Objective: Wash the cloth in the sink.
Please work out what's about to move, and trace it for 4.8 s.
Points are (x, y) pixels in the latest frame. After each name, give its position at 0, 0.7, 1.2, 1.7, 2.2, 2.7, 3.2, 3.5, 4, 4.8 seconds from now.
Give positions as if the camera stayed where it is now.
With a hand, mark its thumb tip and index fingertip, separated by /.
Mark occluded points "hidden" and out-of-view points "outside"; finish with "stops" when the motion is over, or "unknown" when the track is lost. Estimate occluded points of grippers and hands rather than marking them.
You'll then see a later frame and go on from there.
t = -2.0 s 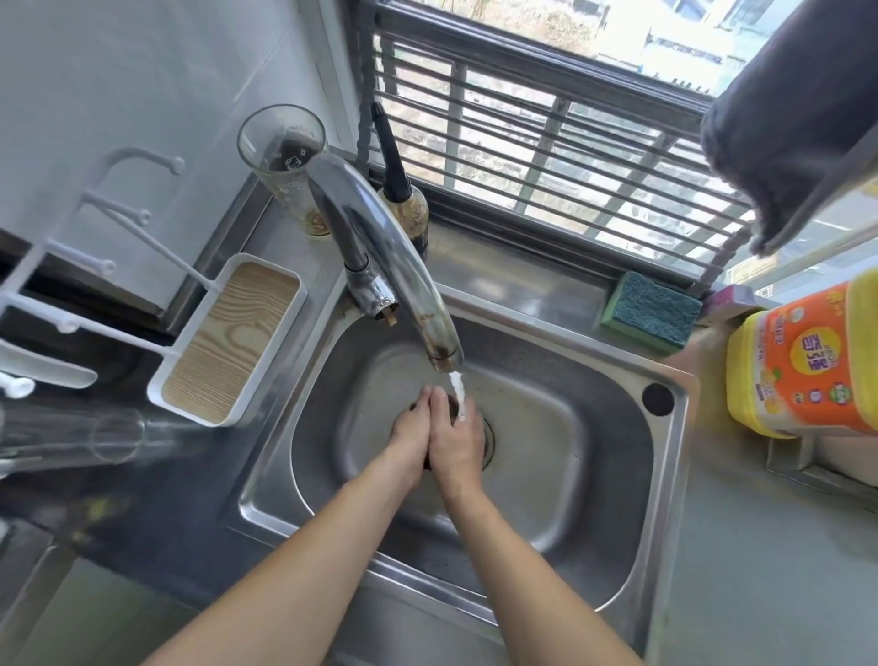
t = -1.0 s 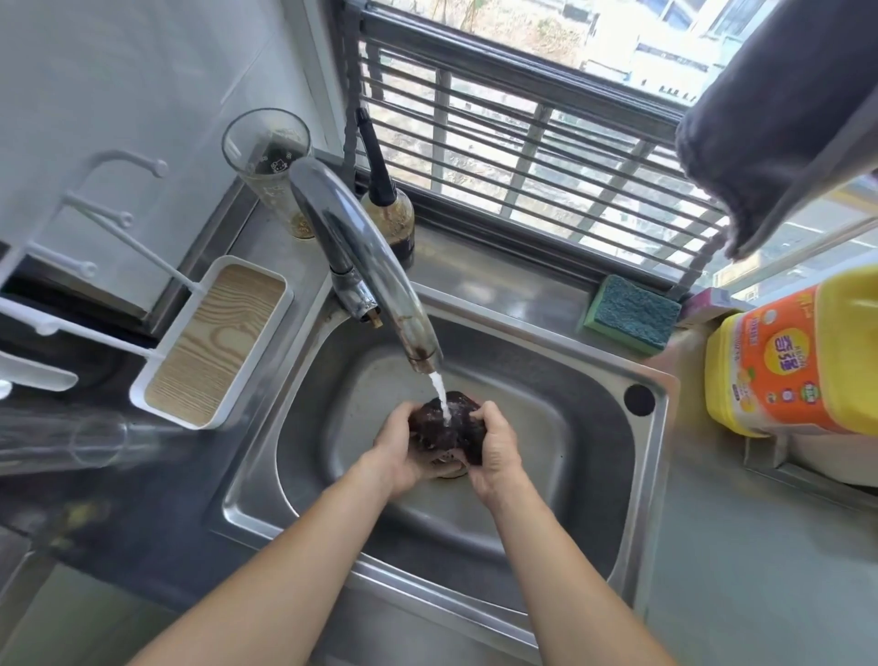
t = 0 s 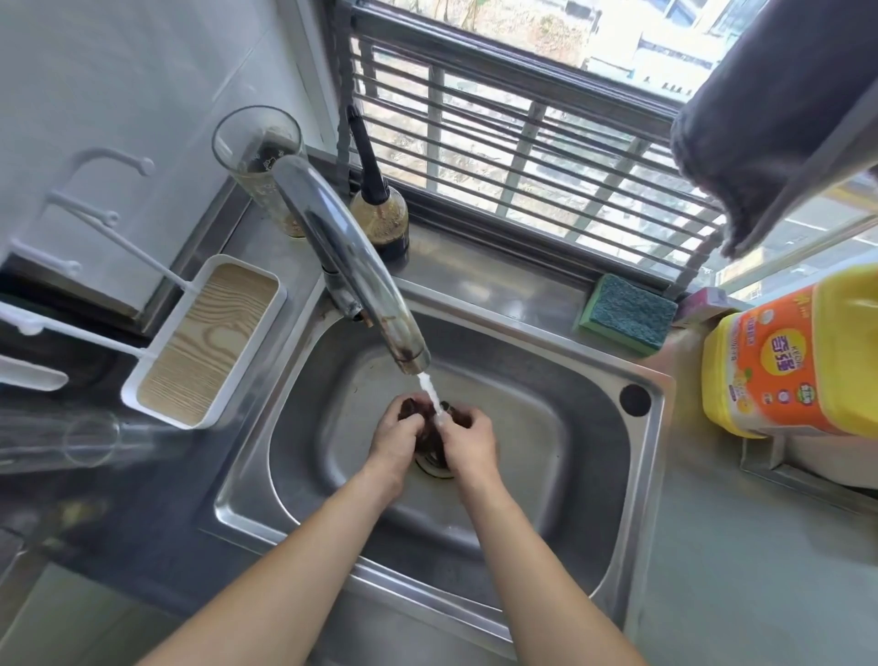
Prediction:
dark brown cloth: (431, 428) (439, 430) (445, 436) (424, 429) (433, 434) (440, 457) (439, 436) (429, 426) (437, 430) (428, 439)
left hand: (423, 425)/(431, 404) (438, 395)/(451, 413) (421, 445)/(434, 428) (398, 405)/(404, 401) (439, 403)/(449, 419) (454, 431)/(422, 460) (436, 418)/(427, 419) (384, 384)/(416, 409) (434, 399)/(447, 425) (427, 399)/(431, 412)
right hand: (438, 414)/(441, 410) (441, 399)/(446, 428) (465, 396)/(477, 403) (463, 404)/(465, 407) (438, 395)/(440, 423) (494, 393)/(485, 418) (458, 400)/(451, 411) (439, 401)/(446, 397) (446, 399)/(443, 418) (430, 399)/(427, 398)

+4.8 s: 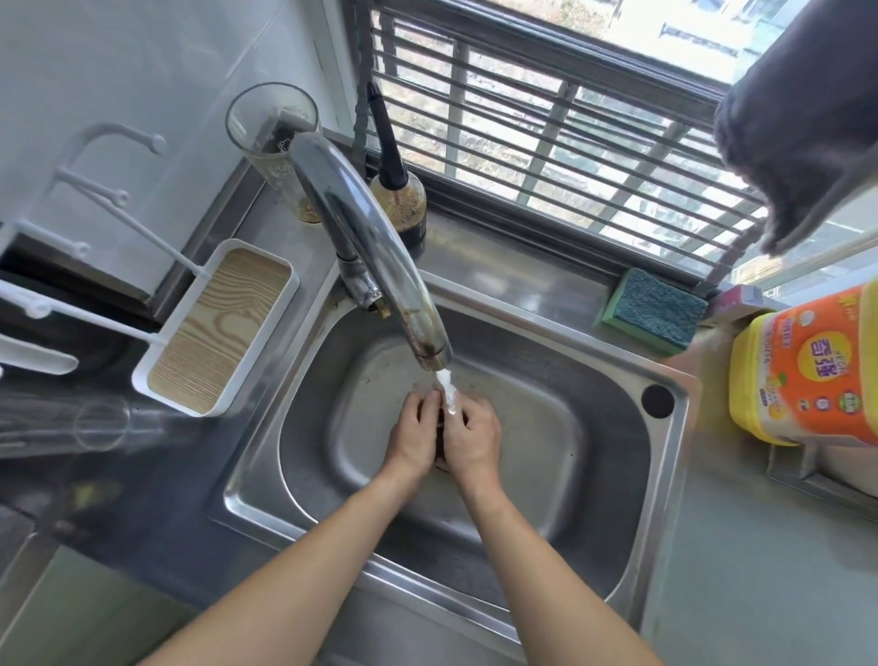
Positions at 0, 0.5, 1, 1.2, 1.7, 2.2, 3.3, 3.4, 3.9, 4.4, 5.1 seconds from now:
dark brown cloth: (440, 434) (445, 419) (457, 414) (458, 415) (454, 431) (443, 423) (435, 430) (439, 430) (441, 414) (453, 417) (441, 417)
left hand: (440, 394)/(444, 406) (444, 447)/(444, 404) (454, 430)/(451, 411) (444, 405)/(443, 395) (445, 387)/(447, 414) (429, 374)/(458, 404) (428, 385)/(438, 409) (431, 382)/(443, 408) (433, 435)/(441, 404) (450, 440)/(455, 409) (432, 379)/(461, 402)
right hand: (444, 393)/(439, 392) (457, 395)/(466, 380) (493, 382)/(479, 407) (501, 377)/(462, 396) (480, 377)/(457, 414) (443, 396)/(445, 399) (456, 381)/(442, 403) (470, 382)/(449, 408) (429, 398)/(438, 399) (489, 373)/(466, 403) (448, 389)/(443, 397)

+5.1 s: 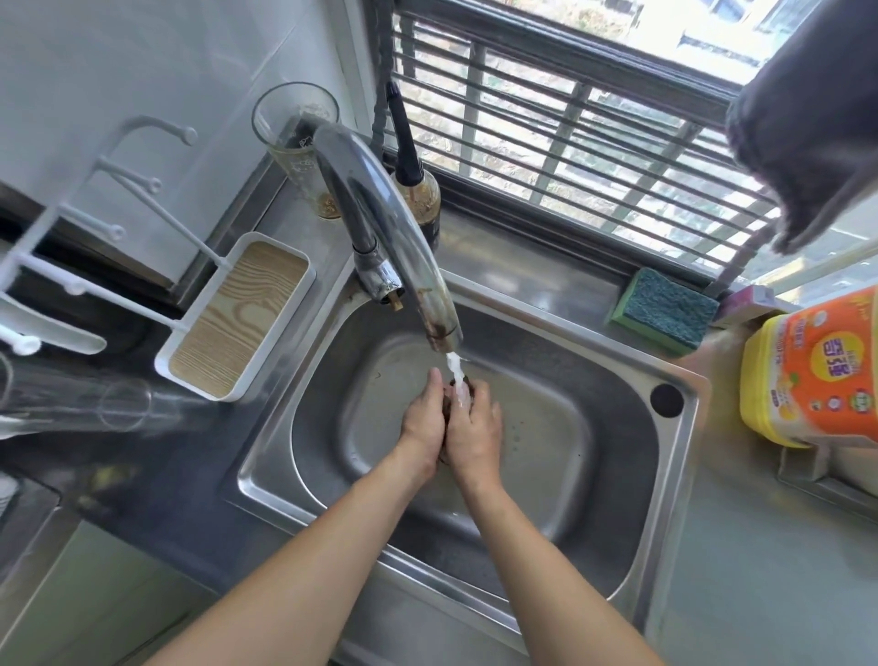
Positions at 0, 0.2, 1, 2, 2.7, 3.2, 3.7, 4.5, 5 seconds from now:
dark brown cloth: (450, 411) (457, 419) (456, 416) (454, 418) (459, 405) (462, 426) (454, 411) (470, 428) (449, 430)
left hand: (442, 373)/(470, 396) (450, 380)/(474, 401) (442, 379)/(469, 407) (457, 421)/(471, 411) (439, 426)/(449, 395) (455, 387)/(480, 409) (426, 412)/(412, 398) (470, 401)/(481, 419) (444, 390)/(474, 412)
right hand: (458, 383)/(453, 392) (466, 386)/(459, 411) (458, 387)/(455, 404) (460, 390)/(455, 399) (474, 403)/(468, 386) (463, 388)/(471, 414) (491, 381)/(485, 400) (492, 383)/(486, 399) (464, 393)/(462, 405)

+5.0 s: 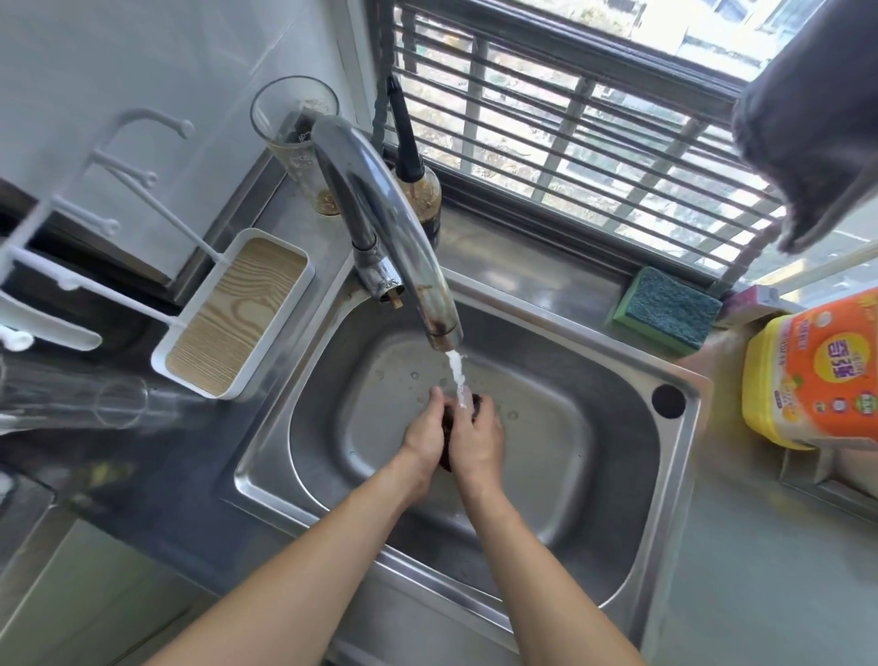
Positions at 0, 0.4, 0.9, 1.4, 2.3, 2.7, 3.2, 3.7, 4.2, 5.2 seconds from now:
left hand: (443, 389)/(474, 412) (430, 382)/(451, 404) (456, 397)/(483, 411) (400, 377)/(422, 395) (445, 392)/(452, 405) (448, 393)/(475, 408) (443, 385)/(463, 404) (454, 382)/(477, 401) (422, 391)/(428, 405) (416, 387)/(435, 403)
right hand: (463, 393)/(461, 405) (503, 384)/(475, 406) (477, 383)/(471, 398) (471, 399)/(457, 397) (469, 402)/(469, 389) (463, 385)/(456, 407) (486, 384)/(470, 406) (463, 378)/(458, 395) (479, 395)/(471, 404) (454, 401)/(447, 393)

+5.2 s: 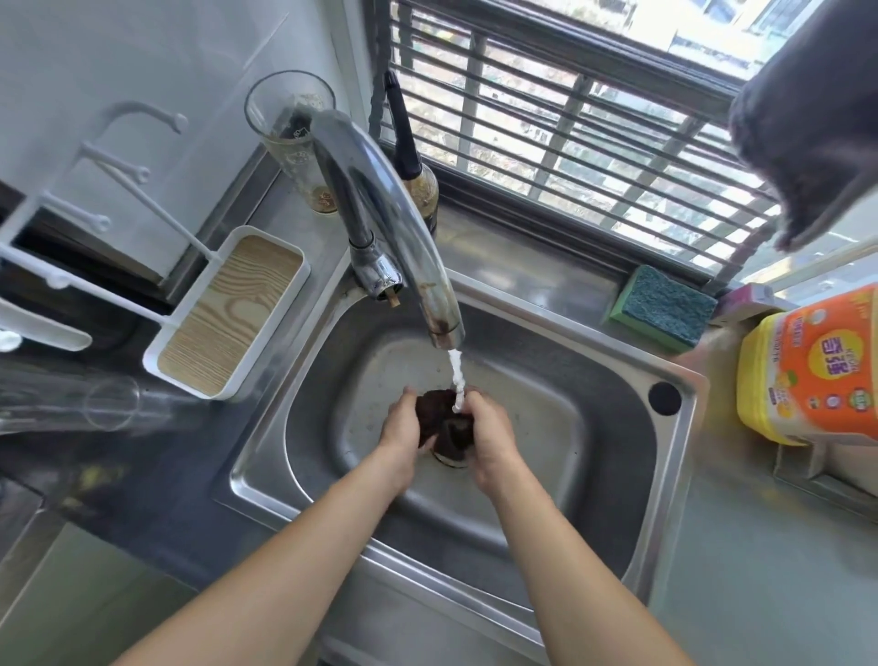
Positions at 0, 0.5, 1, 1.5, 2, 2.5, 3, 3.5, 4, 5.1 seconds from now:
dark brown cloth: (444, 420) (453, 434) (443, 410) (444, 427) (443, 436) (440, 410) (452, 444) (444, 422) (450, 436) (436, 417)
left hand: (413, 386)/(432, 402) (459, 397)/(472, 417) (423, 407)/(412, 389) (435, 389)/(445, 414) (439, 383)/(445, 422) (436, 382)/(440, 384) (453, 389)/(459, 406) (440, 393)/(426, 391) (470, 394)/(471, 426) (417, 376)/(427, 393)
right hand: (451, 400)/(444, 392) (485, 380)/(466, 410) (474, 407)/(472, 396) (456, 397)/(451, 394) (457, 385)/(463, 424) (452, 388)/(450, 385) (485, 380)/(464, 403) (461, 388)/(450, 391) (477, 386)/(491, 398) (441, 393)/(444, 390)

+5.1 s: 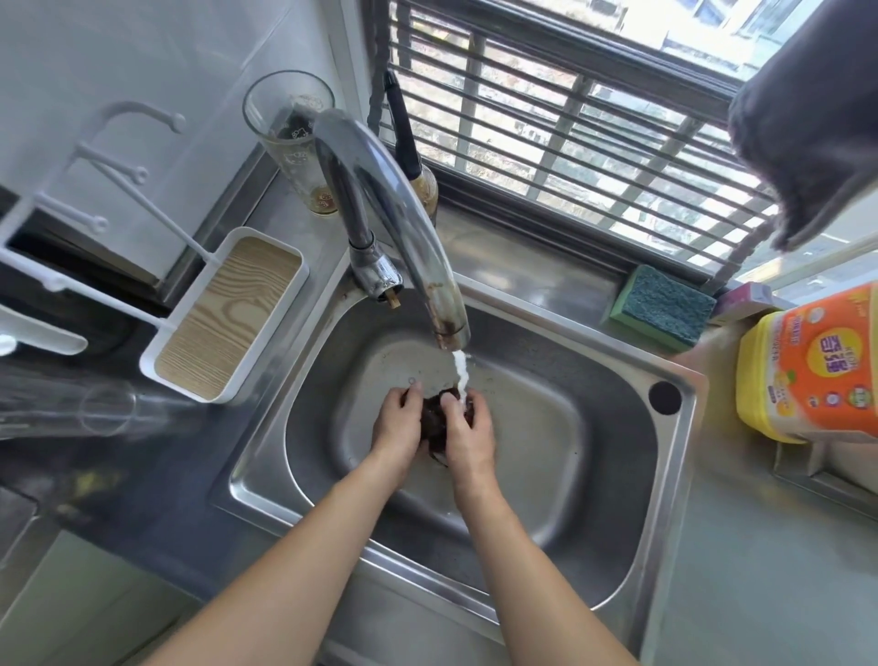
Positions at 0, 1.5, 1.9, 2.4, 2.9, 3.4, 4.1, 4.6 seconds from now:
dark brown cloth: (436, 419) (450, 428) (448, 422) (450, 434) (448, 429) (452, 436) (438, 420) (456, 424)
left hand: (418, 378)/(427, 395) (452, 389)/(466, 404) (413, 399)/(421, 382) (443, 386)/(465, 407) (435, 382)/(460, 406) (434, 395)/(459, 415) (426, 379)/(459, 402) (448, 377)/(468, 400)
right hand: (442, 395)/(445, 392) (454, 383)/(458, 414) (487, 404)/(489, 395) (460, 390)/(462, 415) (448, 394)/(452, 396) (490, 380)/(468, 407) (440, 394)/(442, 398) (462, 376)/(468, 413)

